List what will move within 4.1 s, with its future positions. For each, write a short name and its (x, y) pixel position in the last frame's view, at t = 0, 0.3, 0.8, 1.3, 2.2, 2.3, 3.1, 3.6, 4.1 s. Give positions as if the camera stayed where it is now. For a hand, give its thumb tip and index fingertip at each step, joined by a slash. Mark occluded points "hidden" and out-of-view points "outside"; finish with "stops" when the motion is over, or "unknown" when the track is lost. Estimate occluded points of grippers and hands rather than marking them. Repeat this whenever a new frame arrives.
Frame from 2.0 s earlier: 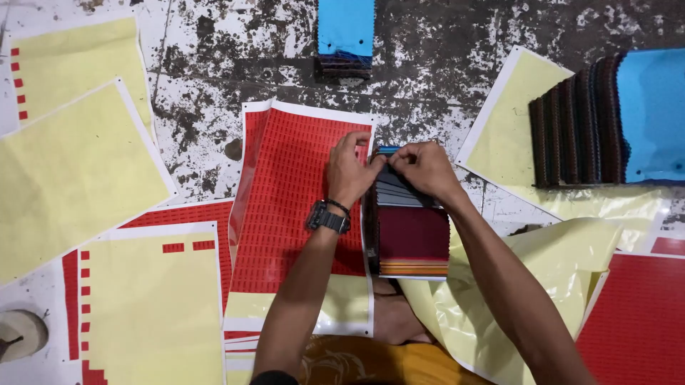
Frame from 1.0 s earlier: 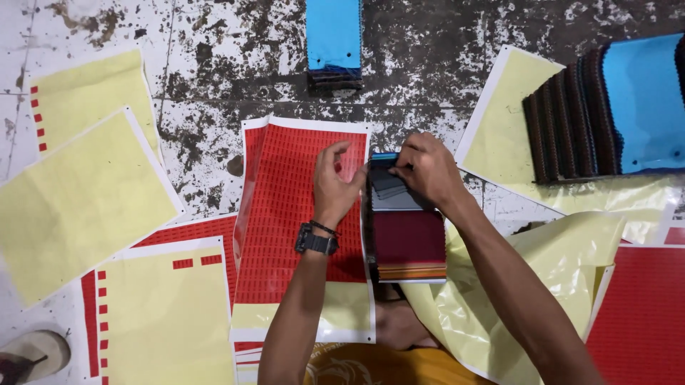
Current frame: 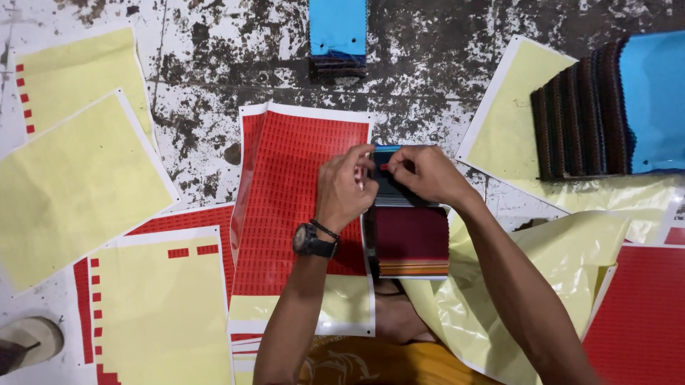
left hand: (367, 183)/(376, 152) (357, 175)/(366, 163) (363, 169)/(380, 161) (348, 173)/(358, 149) (361, 173)/(371, 145) (357, 172)/(370, 152) (364, 170)/(380, 162) (343, 172)/(359, 152) (354, 163)/(357, 139)
right hand: (392, 171)/(389, 171) (392, 163)/(388, 162) (396, 166)/(393, 150) (399, 154)/(405, 162) (397, 160)/(394, 159) (394, 161)/(391, 161) (401, 164)/(399, 152) (396, 165)/(400, 163) (396, 182)/(395, 165)

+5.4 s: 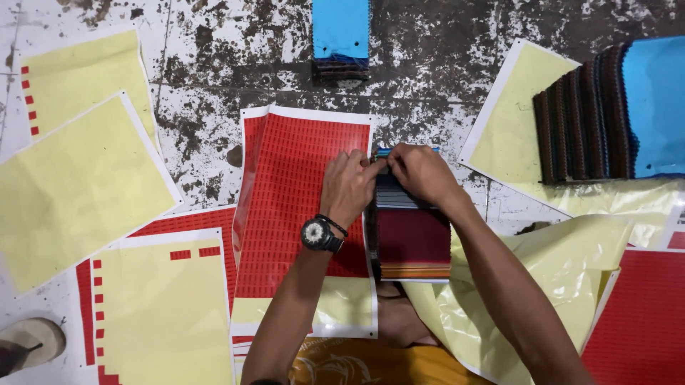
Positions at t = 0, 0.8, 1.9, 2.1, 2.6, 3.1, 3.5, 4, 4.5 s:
small red sticker: hidden (348, 190) (387, 164) (386, 162) hidden hidden hidden hidden hidden
small red sticker: hidden hidden hidden hidden hidden hidden (361, 189) (383, 176) (385, 164)
left hand: (371, 172)/(383, 165) (355, 157)/(361, 144) (355, 151)/(359, 146) (361, 167)/(367, 161) (367, 174)/(383, 164) (353, 161)/(356, 145) (362, 136)/(376, 128) (363, 131)/(366, 123) (381, 167)/(373, 147)
right hand: (392, 165)/(393, 163) (394, 197)/(394, 185) (397, 167)/(394, 167) (395, 165)/(391, 165) (397, 169)/(397, 158) (400, 172)/(398, 168) (388, 182)/(382, 175) (392, 180)/(389, 180) (391, 168)/(393, 167)

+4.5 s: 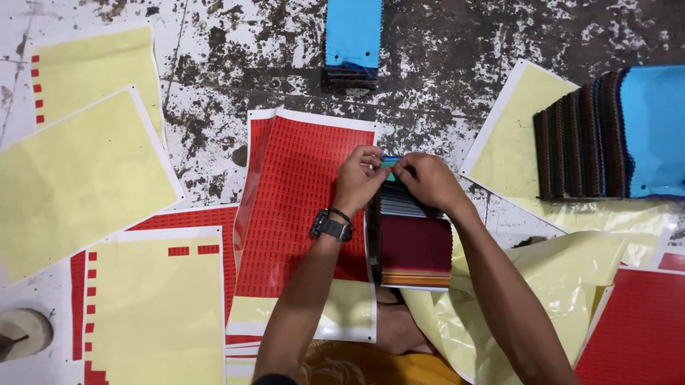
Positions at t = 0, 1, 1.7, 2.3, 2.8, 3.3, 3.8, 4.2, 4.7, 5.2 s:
fabric swatch bundle with blue cover: (415, 227) (412, 226) (415, 224) (414, 221) (413, 223) (418, 233) (421, 262) (426, 264) (410, 218) (414, 220)
left hand: (386, 172)/(379, 152) (385, 174)/(384, 154) (387, 173)/(398, 169) (404, 192)/(395, 164) (409, 195)/(399, 162) (408, 208)/(413, 191) (402, 260)/(414, 246) (405, 251)/(416, 232) (387, 183)/(394, 144) (408, 171)/(397, 137)
right hand: (395, 173)/(397, 173) (410, 179)/(411, 174) (410, 219)/(399, 173) (419, 175)/(394, 142) (409, 178)/(409, 155) (407, 295)/(373, 297) (418, 279)/(399, 273) (431, 289)/(434, 260) (417, 199)/(424, 174) (428, 190)/(474, 130)

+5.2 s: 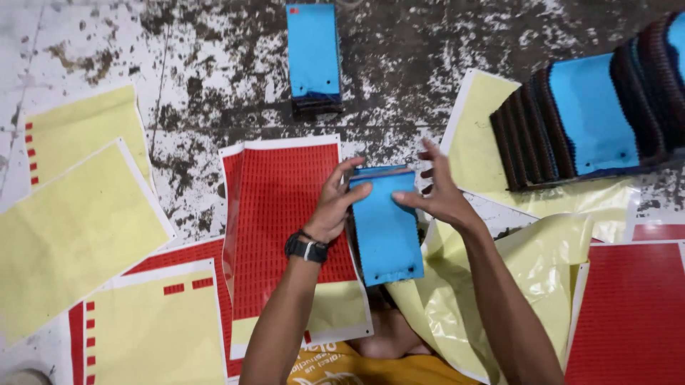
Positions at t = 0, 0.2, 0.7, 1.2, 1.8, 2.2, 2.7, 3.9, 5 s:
fabric swatch bundle with blue cover: (386, 228) (389, 238) (391, 249) (390, 261) (391, 175) (298, 60) (264, 25) (353, 67) (353, 67)
left hand: (372, 183)/(360, 155) (371, 200)/(363, 164) (379, 202)/(365, 172) (378, 210)/(365, 177) (384, 238)/(370, 212) (335, 116)/(327, 123) (298, 75)/(297, 87) (271, 43)/(278, 48) (430, 295)/(440, 281)
right hand: (393, 198)/(428, 140) (391, 211)/(392, 185) (394, 215)/(393, 192) (400, 227)/(394, 195) (431, 144)/(421, 132) (345, 18)/(342, 22) (312, 2)/(313, 13) (357, 2)/outside (467, 285)/(466, 265)

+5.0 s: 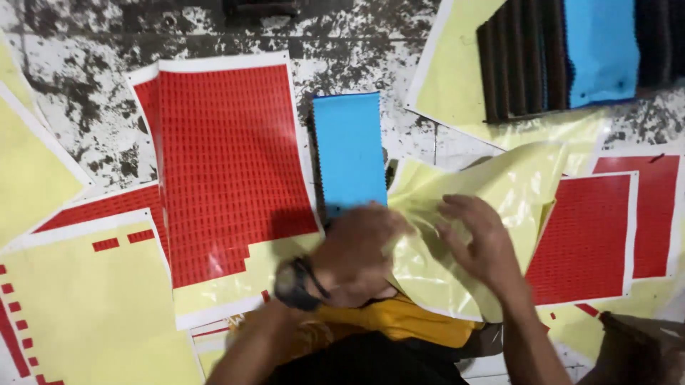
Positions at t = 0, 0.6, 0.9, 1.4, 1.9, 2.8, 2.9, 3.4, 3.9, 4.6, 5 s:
red sticker sheet: (578, 237) (578, 237) (578, 237) (616, 262) (593, 266) (552, 232) (550, 222) (551, 223) (555, 229) (567, 230) (572, 235)
crumpled yellow backing sheet: (471, 233) (433, 244) (433, 240) (441, 237) (436, 232) (414, 235) (411, 231) (420, 234) stops
left hand: (401, 243)/(412, 226) (359, 280)/(369, 285) (445, 300)/(444, 293) (466, 315)/(506, 286) (534, 319)/(504, 283) (477, 305)/(509, 282) (480, 304)/(514, 279) (477, 302)/(500, 301) (478, 313)/(489, 302) (503, 322)/(490, 319) (505, 318)/(507, 315)
right hand: (439, 228)/(440, 208) (438, 273)/(460, 238) (458, 263)/(465, 230) (531, 255)/(544, 235) (557, 234)/(540, 259) (521, 274)/(534, 246) (524, 288)/(549, 276) (479, 309)/(493, 308) (492, 317)/(499, 324) (487, 326)/(504, 316) (490, 315)/(490, 312)

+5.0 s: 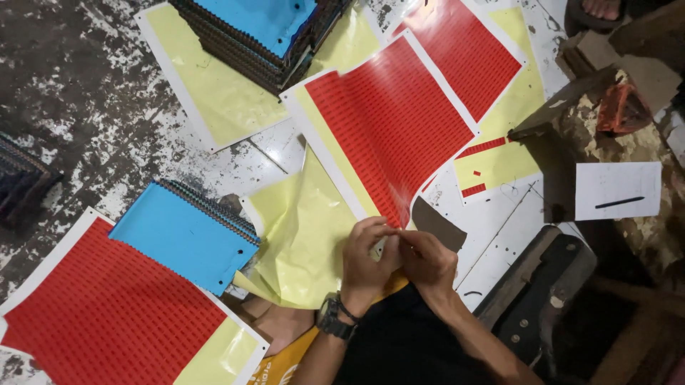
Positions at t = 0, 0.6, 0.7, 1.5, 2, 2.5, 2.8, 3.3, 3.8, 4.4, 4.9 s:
small red sticker: hidden hidden hidden hidden (357, 187) (357, 180) (339, 169) (336, 174) (333, 172) (337, 176) (335, 162)
small red sticker: hidden hidden hidden hidden hidden hidden hidden hidden hidden (366, 259) (361, 237)
left hand: (395, 235)/(394, 232) (383, 235)/(375, 210) (382, 236)/(374, 210) (375, 230)/(371, 200) (382, 230)/(364, 200) (380, 216)/(368, 197) (366, 208)/(352, 181) (349, 223)/(338, 188) (341, 209)/(338, 183) (351, 212)/(337, 189) (341, 193)/(336, 170)
right hand: (403, 234)/(398, 233) (389, 229)/(399, 224) (392, 231)/(396, 229) (387, 228)/(395, 225) (392, 234)/(393, 223) (381, 220)/(391, 213) (382, 240)/(390, 235) (380, 216)/(395, 206) (362, 274)/(370, 268) (378, 211)/(389, 203) (364, 263)/(374, 258)

